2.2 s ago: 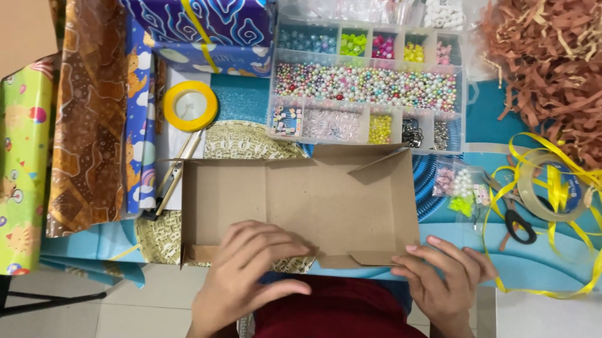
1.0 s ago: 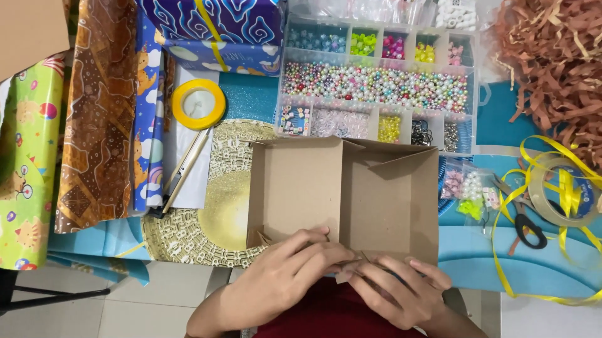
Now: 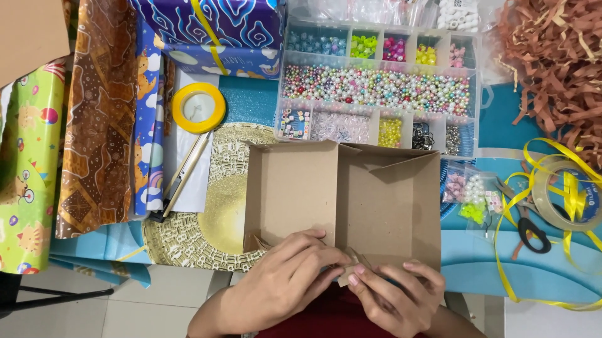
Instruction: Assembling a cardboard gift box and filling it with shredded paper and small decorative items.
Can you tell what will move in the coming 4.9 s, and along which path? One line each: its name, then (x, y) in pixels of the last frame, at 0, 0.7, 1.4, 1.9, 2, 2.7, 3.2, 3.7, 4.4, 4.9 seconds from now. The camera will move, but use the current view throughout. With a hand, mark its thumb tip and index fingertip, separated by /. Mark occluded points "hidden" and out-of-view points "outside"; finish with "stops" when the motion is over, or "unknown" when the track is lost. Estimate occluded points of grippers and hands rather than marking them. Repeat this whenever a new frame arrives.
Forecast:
brown cardboard box with hinged lid: (341, 203) (341, 203) (339, 207) (340, 207) (340, 207) (344, 209) (353, 212) (349, 212) (346, 211) (346, 207)
left hand: (341, 269)/(335, 262) (339, 270)/(339, 260) (336, 268)/(355, 247) (336, 269)/(359, 258) (332, 267)/(359, 256) (262, 272)/(248, 242) (272, 278)/(263, 265) (270, 282)/(280, 263) (263, 273)/(263, 268) (263, 288)/(276, 266)
right hand: (351, 276)/(360, 288) (355, 269)/(354, 278) (364, 277)/(366, 257) (364, 267)/(362, 270) (359, 268)/(362, 270) (346, 283)/(348, 273) (295, 287)/(284, 270) (284, 285)/(281, 293) (280, 282)/(289, 297) (283, 279)/(284, 287)

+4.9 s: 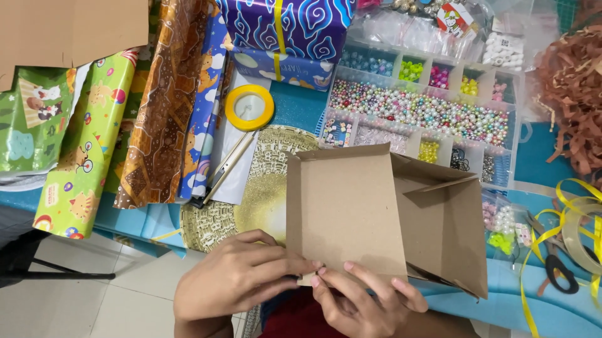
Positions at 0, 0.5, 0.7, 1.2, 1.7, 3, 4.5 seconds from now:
brown cardboard box with hinged lid: (388, 216) (382, 214) (371, 210) (376, 203) (383, 235) (427, 201) (419, 214)
left hand: (299, 283)/(315, 263) (292, 264)/(303, 257) (286, 271)/(289, 249) (321, 271)/(262, 203) (324, 233)/(315, 180) (371, 284)/(402, 280) (387, 282)/(413, 272)
right hand: (320, 276)/(319, 285) outside/(342, 300) (446, 271)/(462, 277) (466, 206)/(466, 178) (429, 256)/(425, 237) (474, 271)/(520, 240) (424, 280)/(429, 290)

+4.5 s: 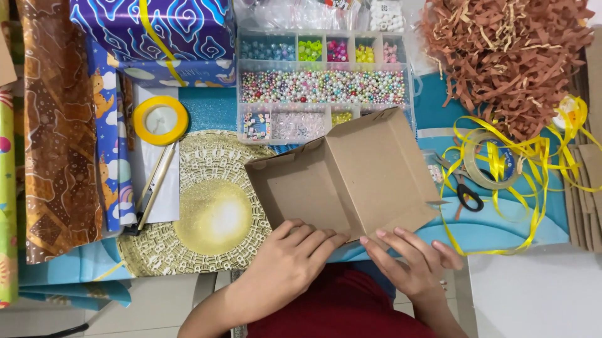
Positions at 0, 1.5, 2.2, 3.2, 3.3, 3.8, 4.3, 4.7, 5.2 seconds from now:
brown cardboard box with hinged lid: (343, 180) (344, 186) (343, 188) (338, 191) (339, 191) (339, 191) (335, 188) (339, 189) (334, 191)
left hand: (325, 249)/(345, 234) (352, 251)/(355, 214) (287, 274)/(291, 239) (271, 262)/(288, 245) (272, 263)/(287, 246) (280, 263)/(286, 242) (280, 254)/(282, 252) (374, 277)/(374, 263) (414, 249)/(414, 243)
right hand: (363, 236)/(367, 244) (352, 253)/(365, 237) (306, 278)/(296, 259) (300, 277)/(302, 272) (301, 279)/(302, 272) (303, 274)/(299, 267) (411, 278)/(337, 278) (412, 251)/(431, 206) (424, 236)/(427, 234)

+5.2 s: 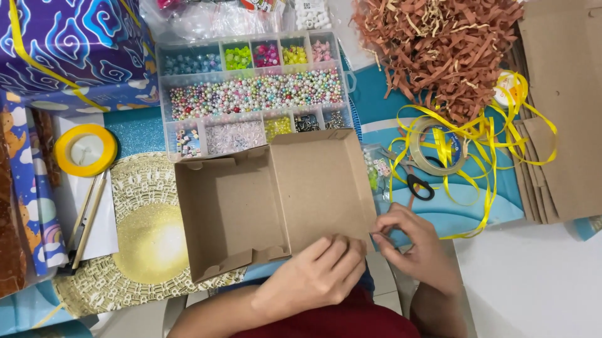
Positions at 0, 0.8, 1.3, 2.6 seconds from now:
left hand: (355, 254)/(357, 247) (356, 262)/(358, 254) (366, 255)/(363, 241) (343, 250)/(352, 242)
right hand: (375, 235)/(376, 234) (385, 236)/(387, 233) (371, 243)/(378, 242) (362, 246)/(364, 229)

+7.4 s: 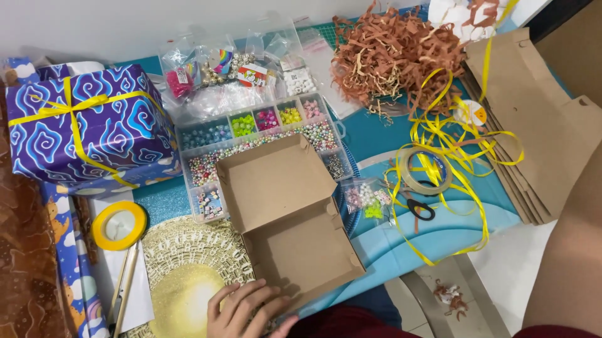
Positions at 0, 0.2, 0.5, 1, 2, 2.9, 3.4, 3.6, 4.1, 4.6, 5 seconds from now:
handful of brown shredded paper: hidden (478, 35) (285, 237) (307, 258) (307, 258) (305, 262) (308, 258) (308, 258) (308, 258) (308, 258) (300, 269)
loose yellow ribbon: hidden (442, 135) (442, 146) (442, 146) (455, 131) (451, 134) stops
small cream paper shred: hidden hidden hidden hidden hidden (380, 123) (380, 123) (367, 138) (339, 181) (340, 227) hidden
left hand: (297, 313)/(285, 297) (283, 324)/(274, 297) (244, 301)/(226, 281) (308, 318)/(290, 275) (295, 336)/(284, 279) (296, 308)/(287, 264) (294, 331)/(292, 277) (283, 333)/(274, 288) (260, 316)/(252, 283) (257, 312)/(252, 283) (271, 303)/(265, 278)

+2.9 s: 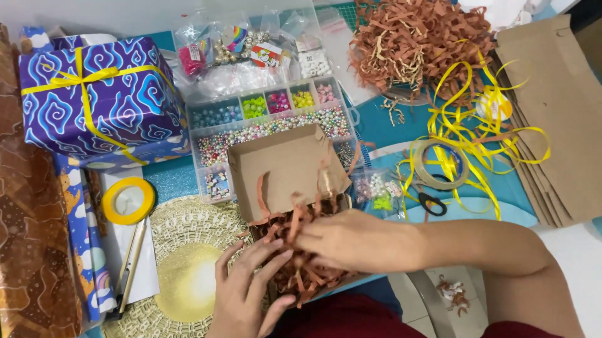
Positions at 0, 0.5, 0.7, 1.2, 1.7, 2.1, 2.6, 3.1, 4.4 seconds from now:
handful of brown shredded paper: (306, 252) (309, 248) (309, 248) (309, 248) (309, 248) (300, 259) (297, 257) (281, 261) (292, 261)
small cream paper shred: (394, 113) (394, 113) (380, 127) (346, 172) (345, 219) hidden hidden hidden hidden
left hand: (293, 297)/(287, 253) (289, 321)/(291, 266) (278, 321)/(273, 276) (257, 302)/(250, 270) (254, 298)/(251, 269) (269, 290)/(265, 265) (266, 312)/(266, 282) (248, 296)/(245, 277) (253, 277)/(253, 267)
right hand: (311, 263)/(293, 246) (396, 107)/(391, 93) (383, 131)/(373, 131) (347, 175)/(331, 166) (337, 189)/(321, 186) (313, 264)/(296, 265) (339, 250)/(318, 233) (315, 258)/(303, 250) (318, 253)/(288, 248)

